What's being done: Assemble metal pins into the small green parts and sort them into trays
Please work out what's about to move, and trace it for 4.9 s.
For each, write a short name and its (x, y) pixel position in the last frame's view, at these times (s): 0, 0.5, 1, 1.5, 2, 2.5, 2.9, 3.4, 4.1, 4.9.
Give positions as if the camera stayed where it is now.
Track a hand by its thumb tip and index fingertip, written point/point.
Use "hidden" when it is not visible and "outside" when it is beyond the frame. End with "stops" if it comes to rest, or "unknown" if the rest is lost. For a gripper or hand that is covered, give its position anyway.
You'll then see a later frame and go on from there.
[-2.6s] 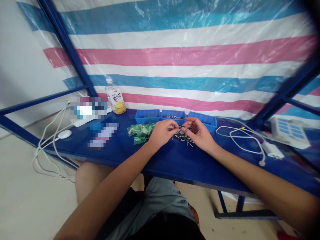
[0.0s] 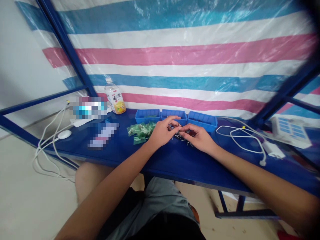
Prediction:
left hand: (179, 128)/(181, 120) (183, 129)/(184, 127) (182, 129)/(182, 126) (173, 125)/(177, 121) (171, 126)/(176, 122) (172, 127)/(177, 124) (175, 128)/(179, 125) (180, 131)/(185, 124) (179, 126)/(178, 122) (178, 132)/(181, 121)
right hand: (181, 133)/(180, 132) (183, 131)/(181, 135) (182, 129)/(180, 133) (185, 119)/(184, 128) (181, 134)/(178, 132) (182, 137)/(179, 135) (184, 133)/(181, 134) (185, 130)/(184, 130) (184, 130)/(183, 129) (181, 134)/(178, 130)

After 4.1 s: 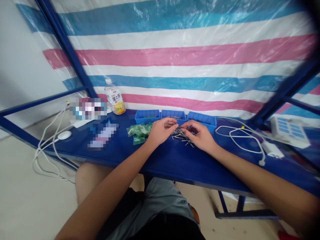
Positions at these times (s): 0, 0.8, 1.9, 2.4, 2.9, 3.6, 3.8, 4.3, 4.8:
left hand: (178, 127)/(177, 123) (177, 133)/(180, 122) (179, 131)/(184, 126) (179, 129)/(180, 125) (175, 133)/(177, 133) (179, 128)/(179, 123) (180, 130)/(184, 126) (178, 129)/(181, 125) (175, 132)/(178, 132)

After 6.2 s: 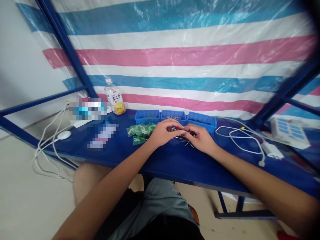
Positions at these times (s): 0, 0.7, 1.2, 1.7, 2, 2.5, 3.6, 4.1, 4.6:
pile of metal pins: (182, 137) (182, 137) (181, 131) (181, 136) stops
left hand: (184, 132)/(183, 129) (172, 124)/(175, 120) (175, 123)/(176, 120) (176, 126)/(179, 123) (178, 130)/(186, 125) (180, 130)/(184, 126) (179, 131)/(182, 132) (180, 132)/(180, 123) (184, 132)/(180, 132)
right hand: (184, 133)/(181, 134) (184, 130)/(182, 132) (176, 147)/(168, 147) (181, 135)/(176, 133) (184, 131)/(183, 130) (183, 133)/(181, 131) (183, 132)/(182, 128) (183, 133)/(181, 126) (181, 136)/(181, 138)

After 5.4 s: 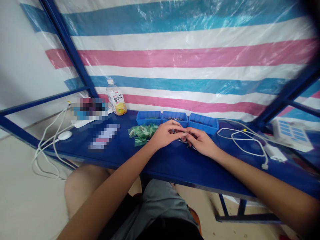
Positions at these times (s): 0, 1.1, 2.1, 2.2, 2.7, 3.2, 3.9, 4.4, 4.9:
left hand: (185, 135)/(187, 131) (181, 130)/(183, 129) (180, 131)/(184, 124) (180, 132)/(186, 124) (182, 130)/(185, 127) (178, 135)/(181, 135) (184, 134)/(183, 129) (186, 132)/(187, 131) (186, 133)/(186, 132)
right hand: (185, 135)/(182, 136) (187, 135)/(185, 131) (187, 131)/(186, 130) (187, 131)/(187, 129) (184, 135)/(186, 132) (184, 136)/(183, 127) (182, 138)/(181, 138) stops

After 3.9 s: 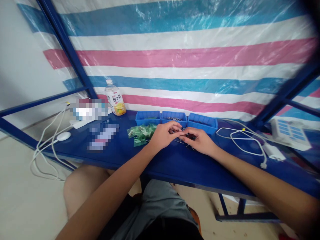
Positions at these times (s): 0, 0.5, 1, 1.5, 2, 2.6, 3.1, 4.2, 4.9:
pile of metal pins: (185, 139) (185, 139) (185, 139) (185, 139) (185, 139) (180, 137) (184, 132) (183, 138) (183, 138)
left hand: (183, 134)/(182, 129) (185, 132)/(186, 131) (185, 133)/(185, 132) (184, 134)/(186, 133) (183, 129)/(184, 132) (175, 123)/(177, 123) (176, 124)/(178, 124) (178, 131)/(185, 126) (179, 135)/(178, 133)
right hand: (181, 138)/(180, 138) (185, 133)/(183, 138) (184, 135)/(182, 139) (184, 135)/(181, 136) (183, 134)/(180, 139) (178, 135)/(178, 135) (177, 145)/(170, 145) (184, 134)/(181, 130) (182, 133)/(180, 131)

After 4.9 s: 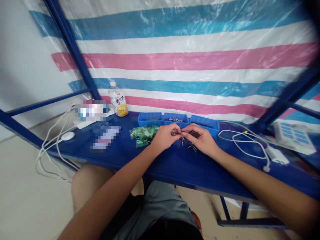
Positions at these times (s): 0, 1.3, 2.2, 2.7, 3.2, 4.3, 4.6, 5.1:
pile of metal pins: (186, 139) (186, 139) (186, 139) (186, 139) (186, 139) (185, 133) (185, 133) hidden
left hand: (180, 136)/(180, 134) (184, 131)/(183, 131) (184, 133)/(184, 132) (183, 133)/(184, 131) (172, 126)/(176, 124) (176, 128)/(179, 127) (176, 129)/(180, 127) (176, 130)/(181, 128)
right hand: (184, 135)/(182, 132) (183, 136)/(181, 135) (184, 134)/(181, 136) (184, 135)/(182, 139) (182, 128)/(182, 133) (180, 145)/(174, 147) (180, 143)/(174, 146) (183, 139)/(176, 140)

